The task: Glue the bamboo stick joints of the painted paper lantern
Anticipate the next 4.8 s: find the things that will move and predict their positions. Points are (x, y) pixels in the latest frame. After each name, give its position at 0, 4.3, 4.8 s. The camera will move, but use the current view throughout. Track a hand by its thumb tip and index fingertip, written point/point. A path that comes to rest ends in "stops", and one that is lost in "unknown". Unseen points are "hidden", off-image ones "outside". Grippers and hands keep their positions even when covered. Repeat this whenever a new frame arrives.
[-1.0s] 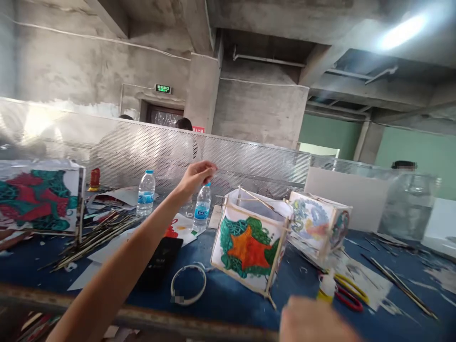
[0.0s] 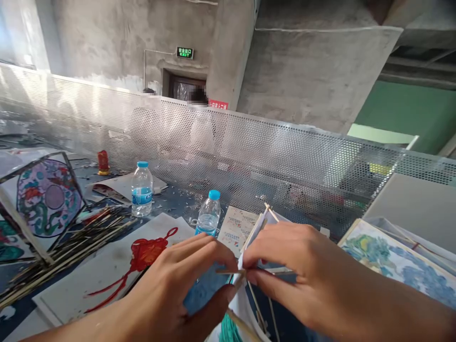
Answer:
right hand: (247, 272)/(242, 280) (306, 239)/(288, 245) (309, 237)/(291, 247)

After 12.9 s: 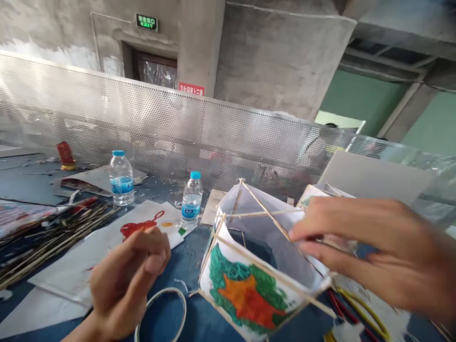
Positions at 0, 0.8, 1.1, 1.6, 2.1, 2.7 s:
painted paper lantern with orange star and bamboo frame: hidden (235, 220) (235, 221) (239, 223) (238, 224) (240, 227)
left hand: (160, 250)/(159, 266) (206, 237)/(215, 230) (209, 236)/(220, 228) (214, 233)/(220, 231) stops

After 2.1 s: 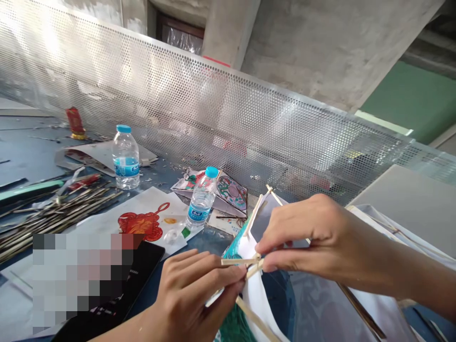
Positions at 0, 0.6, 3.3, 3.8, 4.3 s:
painted paper lantern with orange star and bamboo frame: (281, 283) (286, 289) (279, 289) (275, 285) (293, 294)
right hand: (259, 266)/(259, 264) (264, 269)/(258, 263) (429, 332)/(409, 325) (413, 321)/(409, 327) outside

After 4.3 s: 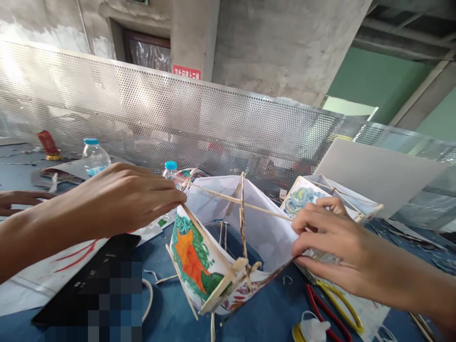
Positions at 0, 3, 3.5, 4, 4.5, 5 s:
painted paper lantern with orange star and bamboo frame: (232, 245) (229, 246) (229, 246) (229, 217) (230, 188) (234, 187)
left hand: (178, 201)/(180, 199) (164, 298)/(162, 290) (151, 296)/(166, 281) unknown
right hand: (296, 252)/(297, 257) outside/(239, 340) outside/(239, 334) unknown

